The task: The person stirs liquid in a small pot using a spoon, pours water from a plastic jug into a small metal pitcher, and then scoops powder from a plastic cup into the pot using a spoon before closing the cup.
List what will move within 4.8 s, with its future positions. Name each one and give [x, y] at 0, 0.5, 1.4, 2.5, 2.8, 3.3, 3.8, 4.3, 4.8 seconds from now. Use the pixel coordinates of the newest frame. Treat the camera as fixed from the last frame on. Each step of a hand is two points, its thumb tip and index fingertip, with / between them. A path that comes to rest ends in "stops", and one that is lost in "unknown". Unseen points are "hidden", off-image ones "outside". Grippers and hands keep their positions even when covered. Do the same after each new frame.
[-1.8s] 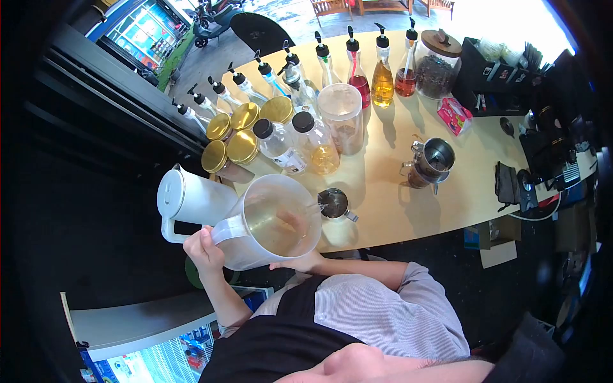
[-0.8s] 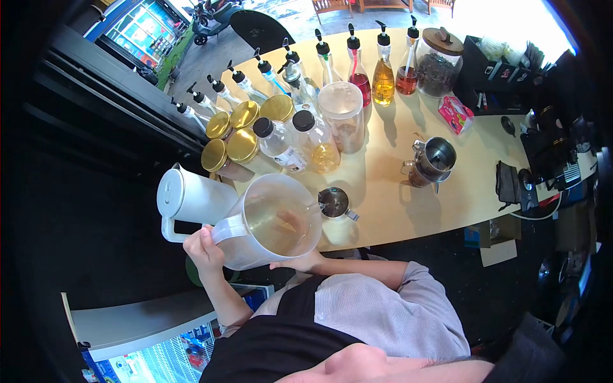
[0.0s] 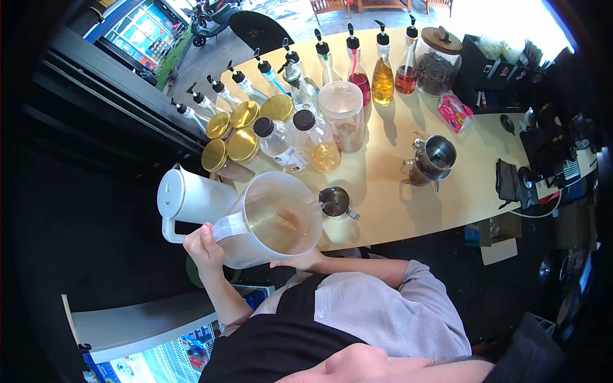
large translucent plastic jug: [272, 219] [272, 220] [272, 219] [274, 217] [275, 216] [275, 216] [274, 217] [259, 212] [229, 214]
right hand: [273, 264]/[275, 231] [273, 265]/[282, 217] [272, 265]/[287, 210] [274, 264]/[287, 210] unknown

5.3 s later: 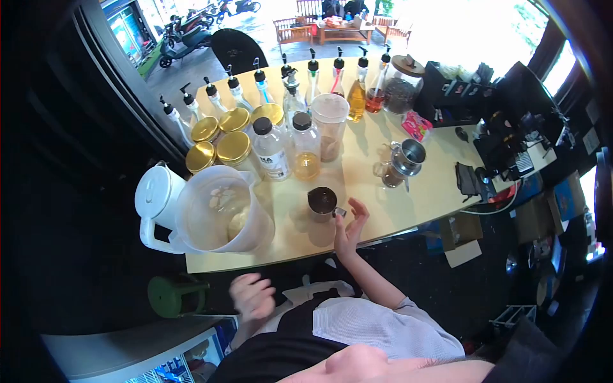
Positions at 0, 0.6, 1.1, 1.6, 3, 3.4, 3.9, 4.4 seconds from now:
small metal pitcher: [322, 203] [331, 203] [395, 203] [429, 185] [432, 164] stops
clear plastic powder cup: [329, 130] [329, 130] [329, 130] [329, 130] [329, 130] [328, 129] [326, 130] [341, 166]
round translucent cup lid: [329, 107] [329, 107] [329, 107] [329, 107] [329, 107] [330, 108] [326, 109] [348, 147]
left hand: [256, 307]/[261, 281] [308, 199]/[320, 190] [374, 201]/[380, 190] [413, 181]/[416, 174] [369, 177]/[380, 179] [339, 169]/[342, 165] [327, 173]/[332, 170] [345, 185]/[335, 168]
right hand: [337, 213]/[353, 200] [352, 202]/[348, 213] [413, 200]/[408, 207] [444, 183]/[439, 189] [406, 189]/[413, 175] [338, 152]/[356, 124] [320, 122]/[351, 95] [337, 164]/[371, 130]

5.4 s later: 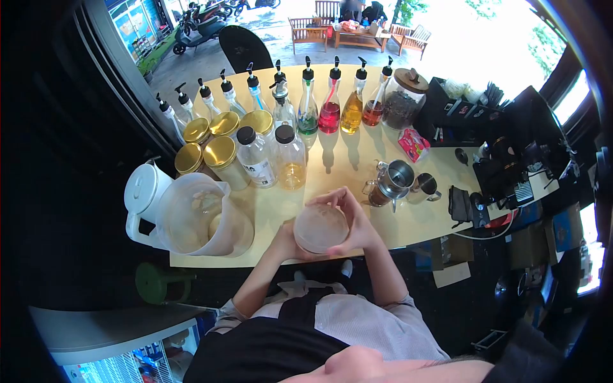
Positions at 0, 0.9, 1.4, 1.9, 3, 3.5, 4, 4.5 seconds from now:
clear plastic powder cup: [314, 233] [317, 240] [319, 234] [322, 233] [349, 215] [350, 210] [350, 217] [331, 213]
round translucent cup lid: [321, 228] [325, 199] stops
white plastic spoon: hidden [326, 242] hidden hidden [382, 212] [397, 196] [404, 191] [416, 174]
left hand: [320, 249]/[318, 212] [315, 252]/[307, 213] [311, 243]/[305, 209] [312, 243]/[305, 209] [354, 223]/[334, 189] [363, 215]/[340, 186] [366, 215]/[339, 189] [369, 209]/[342, 184]
right hand: [321, 248]/[334, 203] [352, 226]/[353, 216] [332, 251]/[328, 239] [323, 248]/[321, 242] [402, 186]/[401, 200] [419, 183]/[410, 188] [432, 174]/[423, 179] [445, 163]/[437, 164]

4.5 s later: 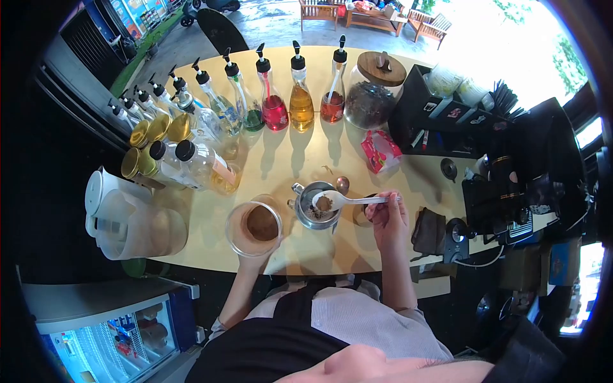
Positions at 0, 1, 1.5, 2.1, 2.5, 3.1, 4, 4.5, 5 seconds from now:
clear plastic powder cup: [256, 227] [251, 214] [254, 209] [256, 206] [256, 207] [257, 207] [272, 236] [272, 242] [277, 240]
white plastic spoon: [351, 201] [348, 194] [347, 190] [347, 188] [347, 189] [348, 190] hidden hidden [303, 242]
left hand: [283, 235]/[253, 204] [281, 215]/[248, 186] [284, 210]/[252, 181] [287, 207]/[256, 178] [286, 208]/[255, 180] [289, 207]/[261, 180] [274, 233]/[242, 212] [270, 240]/[245, 222] [278, 242]/[243, 218]
right hand: [395, 192]/[382, 192] [387, 178]/[377, 180] [387, 175]/[377, 177] [389, 178]/[379, 178] [390, 179]/[379, 180] [393, 181]/[380, 182] [294, 268]/[282, 251] [289, 279]/[284, 273] [343, 229]/[328, 230]

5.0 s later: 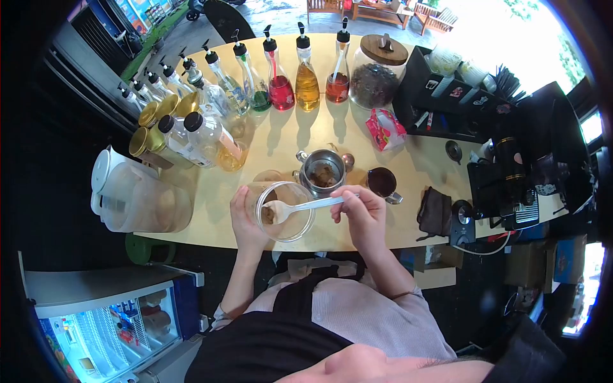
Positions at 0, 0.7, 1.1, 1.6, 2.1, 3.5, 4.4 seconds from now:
clear plastic powder cup: [281, 209] [284, 194] [284, 194] [280, 192] [276, 189] [261, 171] hidden
white plastic spoon: [306, 206] [325, 183] [326, 181] [323, 180] [316, 173] [356, 163] [345, 155]
left hand: [282, 212]/[247, 185] [285, 206]/[252, 178] [285, 203]/[255, 176] [283, 201]/[253, 175] [279, 200]/[247, 175] [277, 182]/[248, 156] unknown
right hand: [347, 190]/[332, 191] [370, 168]/[357, 170] [370, 165]/[358, 166] [367, 161]/[355, 163] [361, 154]/[348, 157] [396, 141]/[387, 144] [386, 137]/[377, 143]

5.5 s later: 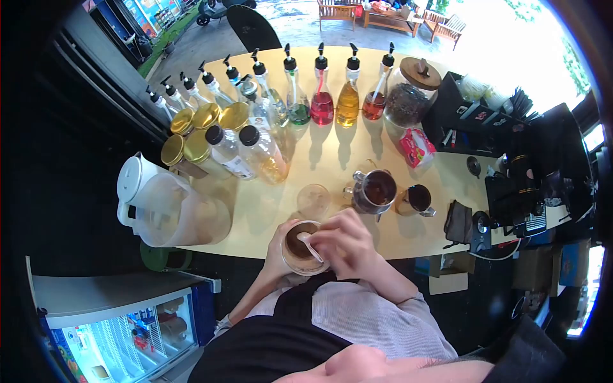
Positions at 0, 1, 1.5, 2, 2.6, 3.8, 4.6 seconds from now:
clear plastic powder cup: [304, 246] [273, 227] [269, 226] [262, 227] [283, 213] [299, 136] [299, 136]
round translucent cup lid: [313, 200] [245, 228] [247, 226] [247, 226] [280, 204] [295, 119] [295, 119]
left hand: [314, 255]/[299, 221] [282, 243]/[272, 202] [279, 236]/[279, 205] [283, 240]/[278, 207] [293, 231]/[281, 199] [289, 202]/[297, 204] [331, 174]/[346, 182]
right hand: [319, 241]/[317, 234] [251, 252]/[249, 214] [245, 237]/[249, 215] [250, 245]/[274, 198] [269, 227]/[305, 203] [306, 195]/[320, 178] [431, 211]/[434, 206]

